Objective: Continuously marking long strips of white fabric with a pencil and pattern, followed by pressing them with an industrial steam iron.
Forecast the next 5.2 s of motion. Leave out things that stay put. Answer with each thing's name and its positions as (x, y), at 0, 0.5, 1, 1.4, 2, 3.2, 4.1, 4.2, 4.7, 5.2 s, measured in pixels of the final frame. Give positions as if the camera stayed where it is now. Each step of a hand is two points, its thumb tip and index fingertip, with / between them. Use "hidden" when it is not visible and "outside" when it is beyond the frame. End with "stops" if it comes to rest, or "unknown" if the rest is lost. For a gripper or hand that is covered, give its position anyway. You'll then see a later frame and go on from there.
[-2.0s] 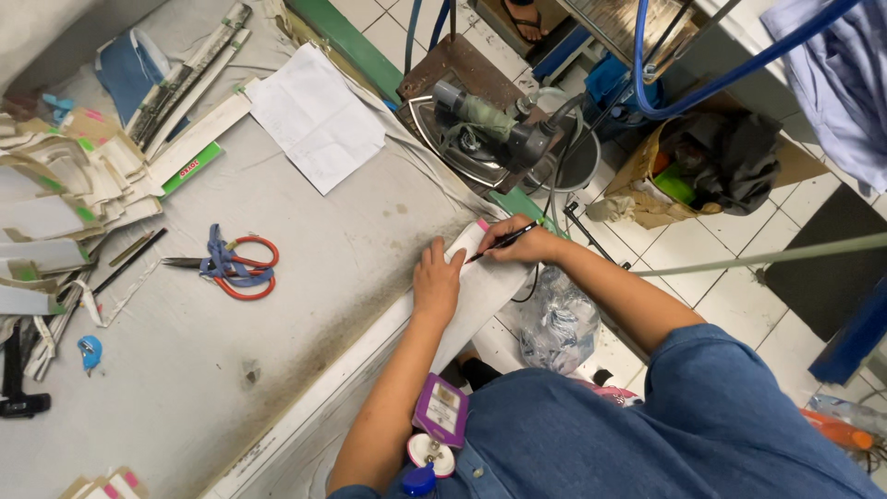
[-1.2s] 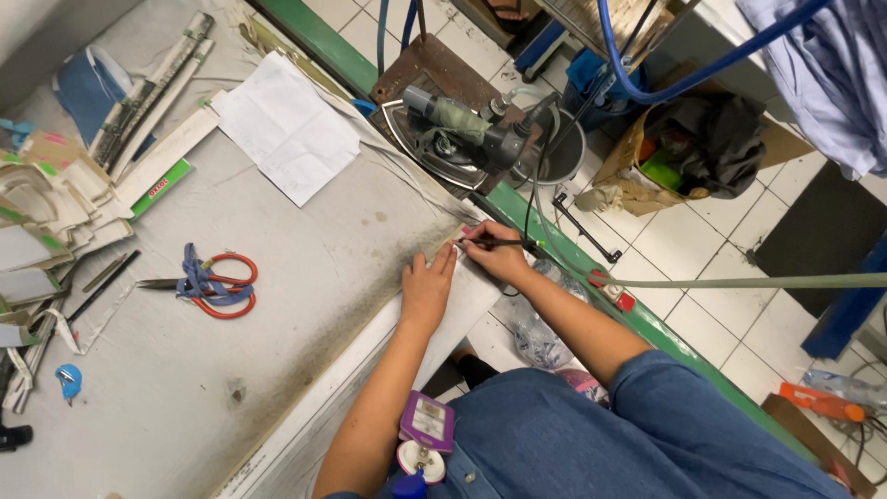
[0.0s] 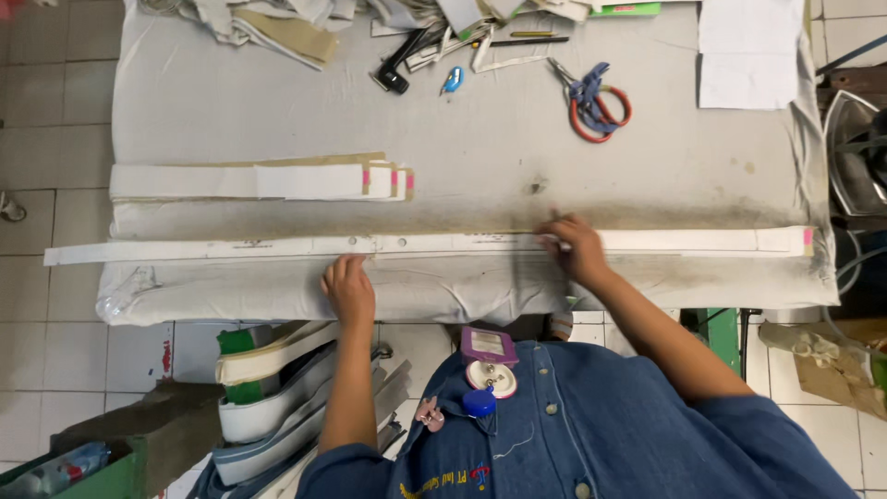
black pencil: (561, 256) (445, 278) (446, 278) (443, 279) (426, 267) (430, 264) (618, 276) (613, 272) (688, 276) (721, 263)
long white pattern strip with holes: (378, 244) (378, 249) (373, 250) (372, 249) (384, 247) (376, 247) (382, 246) (384, 246) (378, 248) (405, 247)
left hand: (367, 277)/(370, 267) (319, 264)/(283, 259) (309, 263)/(274, 260) (307, 263)/(271, 260) (369, 268)/(371, 253) (364, 266)/(367, 254) (364, 271)/(377, 256) (373, 270)/(379, 256) (438, 263)/(443, 254) (500, 262)/(505, 249)
right hand: (547, 244)/(542, 238) (423, 266)/(423, 252) (422, 264)/(417, 254) (420, 264)/(415, 255) (413, 260)/(415, 254) (416, 268)/(410, 254) (598, 263)/(597, 254) (597, 262)/(598, 254) (665, 262)/(668, 248) (702, 253)/(708, 239)

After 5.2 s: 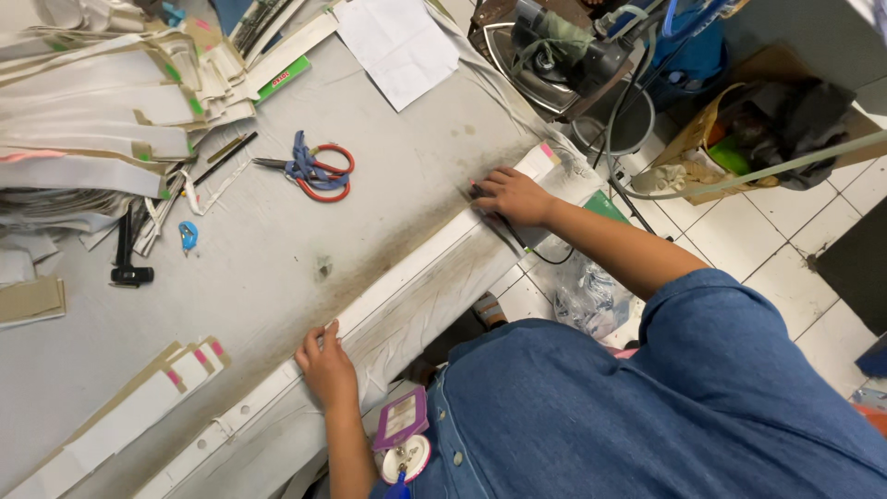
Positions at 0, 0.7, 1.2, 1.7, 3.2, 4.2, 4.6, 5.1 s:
black pencil: (503, 222) (579, 170) (560, 172) (564, 179) (545, 185) (401, 296) (216, 376) outside
long white pattern strip with holes: (224, 427) (345, 326) (380, 293) (383, 294) (372, 305) (215, 425) (225, 423) (195, 446)
left hand: (344, 349)/(340, 335) (437, 270)/(442, 249) (507, 208)/(517, 189) (505, 206)/(516, 187) (495, 218)/(502, 207) (352, 337)/(360, 326) (193, 484)/(155, 496) outside
right hand: (485, 224)/(480, 211) (556, 159)/(551, 147) (531, 179)/(534, 169) (535, 180)/(540, 176) (514, 195)/(517, 190) (381, 322)/(384, 313) (206, 417)/(201, 409) outside

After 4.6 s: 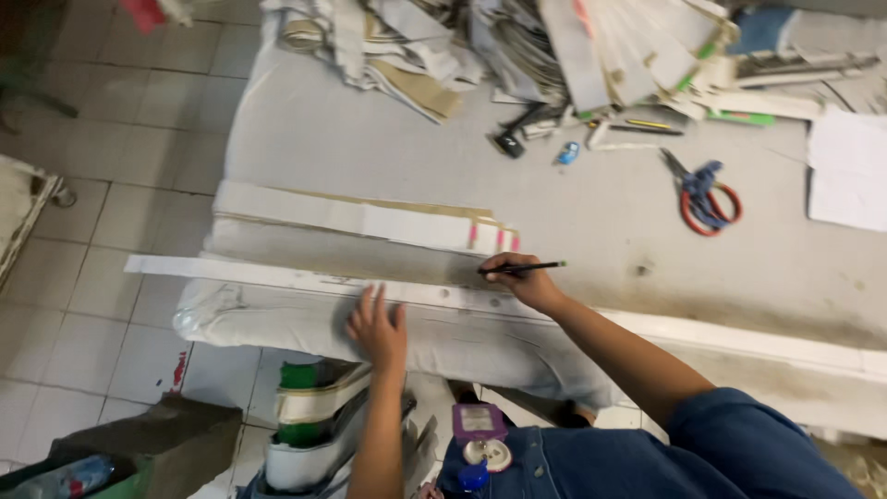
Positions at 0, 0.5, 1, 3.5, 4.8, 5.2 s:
black pencil: (524, 266) (310, 254) (417, 219) hidden (557, 308) (556, 301)
long white pattern strip with holes: (468, 298) (454, 295) (466, 296) (661, 330) (682, 336) (682, 336)
white fabric strip with pink end tags: (721, 347) (721, 347) (721, 347) (721, 347) (721, 347) (373, 273)
industrial steam iron: hidden hidden hidden outside (541, 311) (539, 310)
left hand: (408, 314)/(386, 296) (305, 301)/(269, 290) (297, 295)/(293, 291) (525, 327)/(472, 307) (365, 317)/(330, 297) (299, 284)/(276, 281)
right hand: (486, 285)/(486, 276) (289, 285)/(294, 276) (394, 246)/(390, 246) outside (528, 312)/(543, 294) (528, 310)/(542, 293)

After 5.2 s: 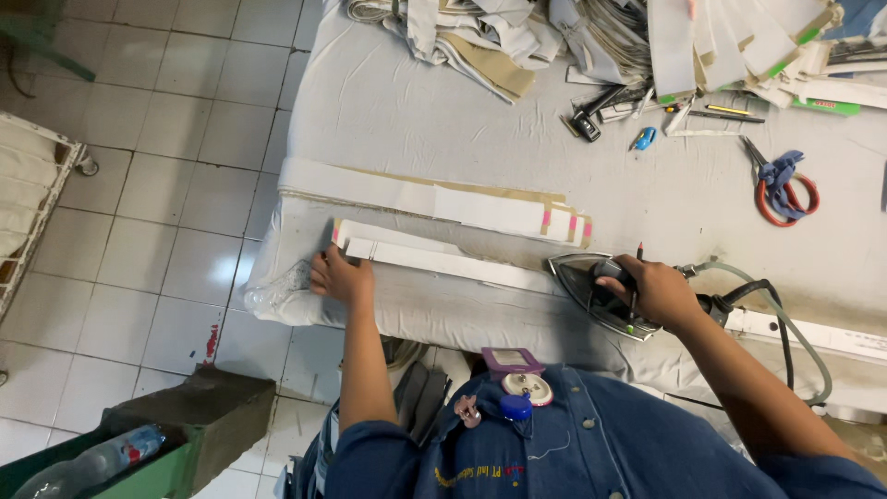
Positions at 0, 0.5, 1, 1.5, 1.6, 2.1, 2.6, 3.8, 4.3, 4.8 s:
black pencil: (635, 286) (641, 291) (532, 267) (481, 259) (470, 260) (558, 274) (453, 253) (657, 306) outside outside
white fabric strip with pink end tags: (457, 254) (491, 270) (669, 319) stops
industrial steam iron: (610, 294) (622, 296) (525, 273) (479, 265) (470, 262) (545, 291) (445, 252) (638, 333) outside outside
left hand: (363, 263)/(340, 259) (377, 249)/(361, 235) (449, 285)/(451, 269) (411, 276)/(412, 260) (390, 270)/(391, 253) (372, 253)/(350, 234) (367, 259)/(377, 254) (411, 262)/(399, 244) unknown
right hand: (607, 293)/(618, 277) (612, 290)/(619, 279) (511, 279)/(522, 259) (463, 274)/(477, 255) (453, 274)/(465, 255) (526, 286)/(544, 276) (434, 263)/(451, 249) (632, 296)/(637, 314) outside outside

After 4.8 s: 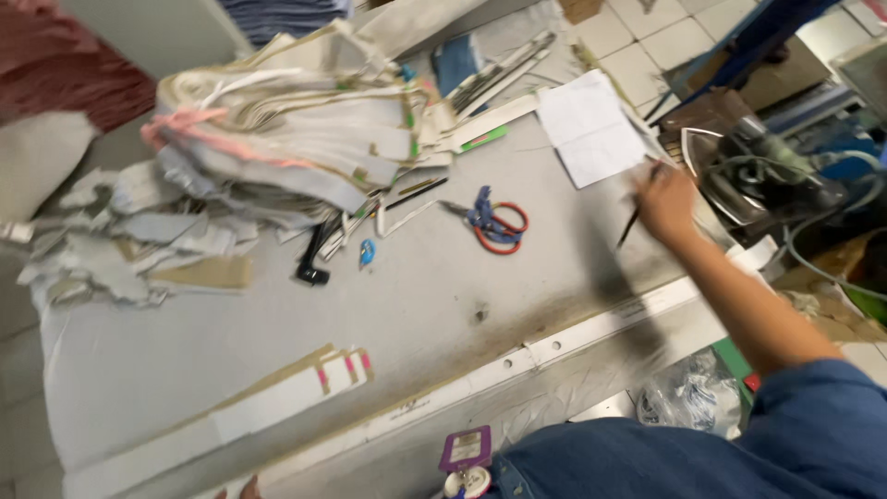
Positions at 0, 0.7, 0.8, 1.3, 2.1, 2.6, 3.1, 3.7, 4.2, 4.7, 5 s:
black pencil: (638, 208) (374, 451) (310, 492) outside (308, 494) (223, 452) (165, 492) (195, 471) (190, 474) (418, 431) (418, 426)
long white pattern strip with holes: (534, 355) (494, 424) (481, 428) (420, 467) (494, 408) (467, 429) (406, 462) (424, 453) (444, 446) (519, 393) (531, 383)
left hand: (253, 473)/(255, 458) outside outside outside outside outside outside outside outside outside outside/(258, 498)
right hand: (637, 184)/(659, 178) (351, 448)/(341, 433) outside/(279, 482) outside outside (216, 491)/(212, 489) outside outside outside (430, 438)/(424, 425) (431, 433)/(423, 428)

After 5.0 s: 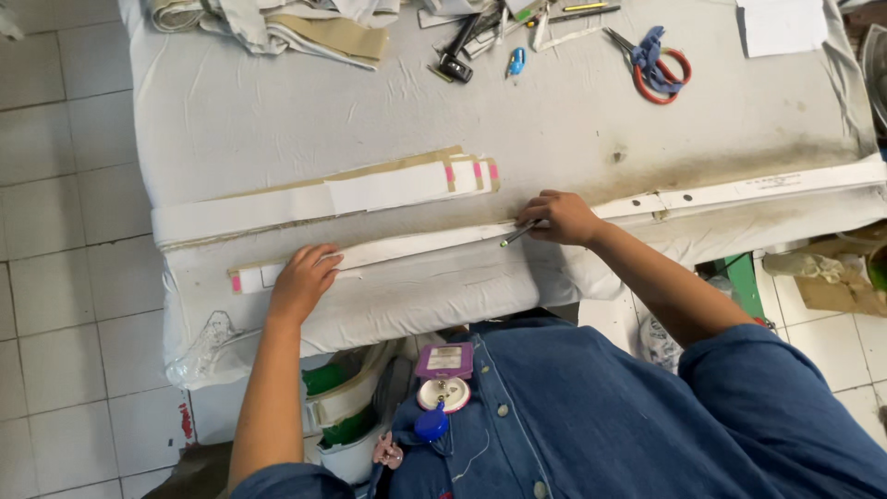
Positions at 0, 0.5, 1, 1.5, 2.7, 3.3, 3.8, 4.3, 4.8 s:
black pencil: (521, 231) (474, 261) (514, 240) (498, 232) (691, 152) (884, 128) outside (824, 69) outside
long white pattern strip with holes: (663, 201) (658, 204) (659, 202) (666, 204) (637, 138) (731, 80) (853, 4) (485, 116) (498, 154)
left hand: (337, 280)/(343, 267) (408, 268)/(417, 259) (408, 256)/(415, 251) (441, 281)/(433, 269) (673, 226)/(684, 218) (610, 237)/(614, 223) outside unknown
right hand: (533, 240)/(527, 233) (445, 272)/(446, 267) (488, 234)/(477, 234) (485, 254)/(491, 235) (660, 165)/(675, 123) unknown

